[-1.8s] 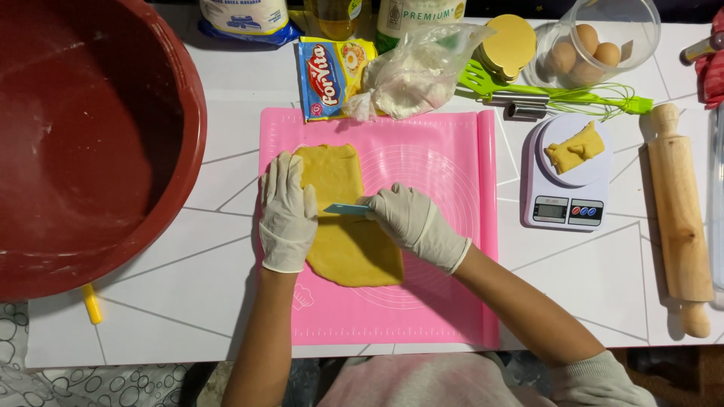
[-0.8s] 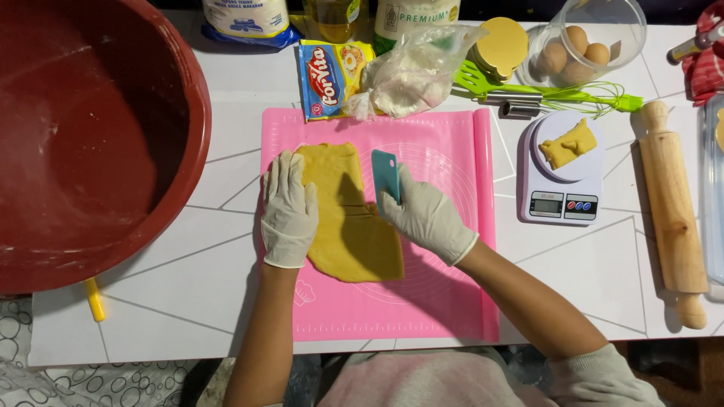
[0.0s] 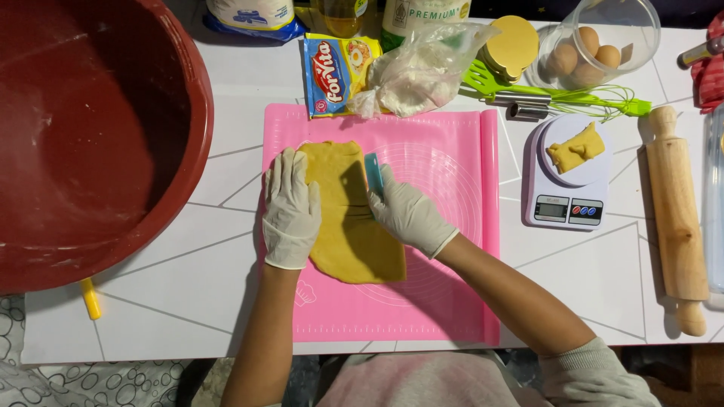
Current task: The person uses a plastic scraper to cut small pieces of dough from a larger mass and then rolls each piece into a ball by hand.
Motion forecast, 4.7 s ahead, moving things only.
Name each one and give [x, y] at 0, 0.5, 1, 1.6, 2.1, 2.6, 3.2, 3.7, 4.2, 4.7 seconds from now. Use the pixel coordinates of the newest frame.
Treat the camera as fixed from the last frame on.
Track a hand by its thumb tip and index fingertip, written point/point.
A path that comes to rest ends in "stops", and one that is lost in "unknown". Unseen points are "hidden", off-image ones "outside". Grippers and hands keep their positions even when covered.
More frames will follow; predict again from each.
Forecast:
blue plastic scraper: [373, 179] [379, 177] [373, 167] [352, 216] [380, 207] [393, 213] [418, 154] [431, 158] stops
thin strip of yellow dough: [388, 207] [388, 207] [388, 207] [388, 207] [388, 207] [388, 207] [388, 207] [382, 201] [464, 186] [605, 152]
right hand: [371, 195]/[382, 169] [385, 190]/[388, 177] [382, 186]/[380, 168] [389, 215]/[366, 215] [412, 204]/[402, 209] [424, 214]/[414, 220] [419, 168]/[418, 137] [376, 213]/[374, 204] [463, 170]/[466, 154] [631, 126]/[624, 126]

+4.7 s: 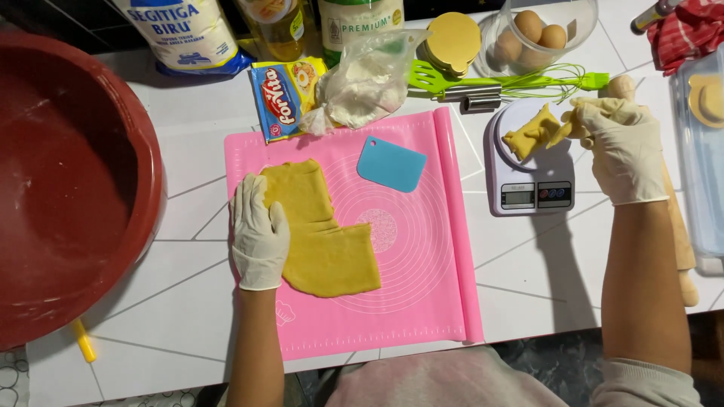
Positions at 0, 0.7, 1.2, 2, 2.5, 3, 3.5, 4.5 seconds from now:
thin strip of yellow dough: [560, 132] [534, 134] [534, 134] hidden hidden hidden hidden hidden
right hand: [579, 103]/[573, 104] [630, 82]/[611, 88] [688, 97]/[648, 115] [550, 138]/[534, 117] [551, 117]/[552, 101] [540, 135]/[539, 127] [528, 141]/[542, 141] [418, 143]/[412, 144]

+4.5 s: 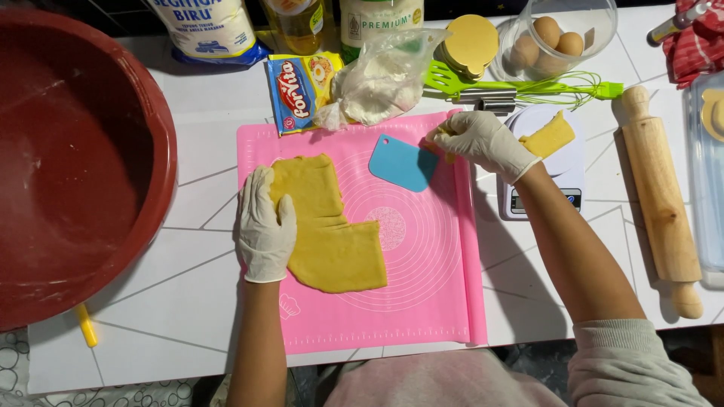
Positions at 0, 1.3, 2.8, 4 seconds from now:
right hand: [432, 142]/[425, 143] [563, 137]/[559, 122] [723, 138]/[675, 159] [603, 128]/[602, 115]

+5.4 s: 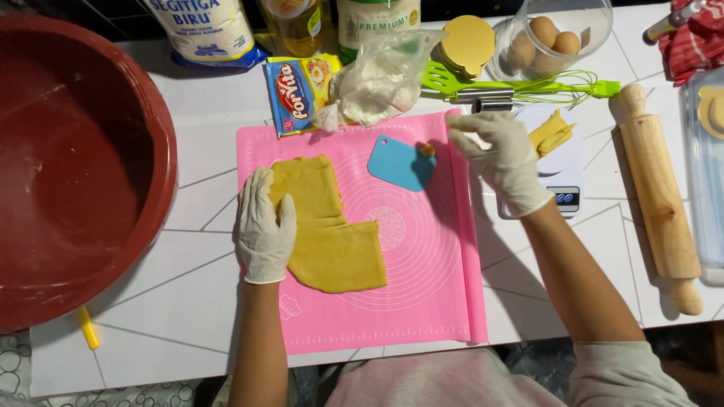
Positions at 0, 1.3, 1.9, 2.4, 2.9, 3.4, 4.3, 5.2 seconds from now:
small portion of yellow dough: [549, 135] [542, 139] [543, 138] [541, 138] [537, 145] [530, 152] [417, 142] [408, 165]
left hand: [284, 196]/[271, 176] [282, 198]/[270, 175] [281, 198]/[270, 175] [283, 198]/[267, 173] [283, 198]/[267, 173] [280, 198]/[264, 174] [442, 163]/[438, 116] [426, 185]/[427, 150]
right hand: [450, 136]/[450, 127] [552, 138]/[578, 127] [546, 137]/[569, 129] [522, 155]/[546, 115] [538, 149]/[545, 125] [520, 166]/[542, 140] [403, 167]/[416, 90] [422, 168]/[423, 156]

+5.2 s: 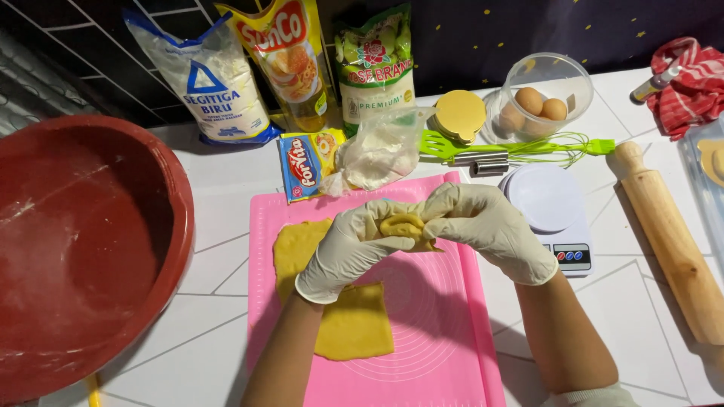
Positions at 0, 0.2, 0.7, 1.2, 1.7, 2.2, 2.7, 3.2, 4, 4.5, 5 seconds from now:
small portion of yellow dough: [406, 230] [403, 224] [401, 220] [397, 211] [402, 215] [390, 204] [384, 206] [393, 223] [402, 217] [405, 217] [363, 213]
left hand: [423, 248]/[423, 215] [418, 236]/[417, 210] [416, 238]/[412, 210] [415, 228]/[404, 193] [415, 225]/[409, 196] [397, 209]/[391, 191] [379, 207]/[380, 192] [400, 221]/[402, 215] [423, 234]/[415, 200] [395, 218]/[396, 210] [356, 181]/[366, 179]
right hand: [420, 231]/[420, 220] [419, 215]/[416, 215] [404, 216]/[406, 213] [407, 208]/[412, 202] [394, 217]/[395, 196] [403, 211]/[403, 182] [404, 201]/[407, 186] [404, 224]/[404, 194] [419, 208]/[418, 174] [378, 227]/[393, 168] [404, 220]/[403, 159]

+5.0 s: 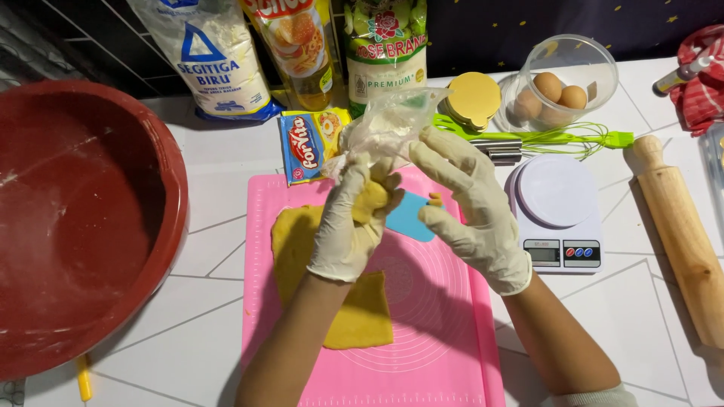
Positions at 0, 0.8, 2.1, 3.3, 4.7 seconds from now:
small portion of yellow dough: [369, 200] [347, 219] hidden [432, 192] [429, 182]
left hand: [362, 165]/[374, 164] [312, 165]/[330, 212] [321, 164]/[332, 205] [343, 150]/[384, 142] [365, 117]/[400, 110]
right hand: [415, 210]/[417, 144] [430, 188]/[405, 169] [434, 181]/[410, 193] [435, 166]/[415, 148] [426, 135]/[403, 134]

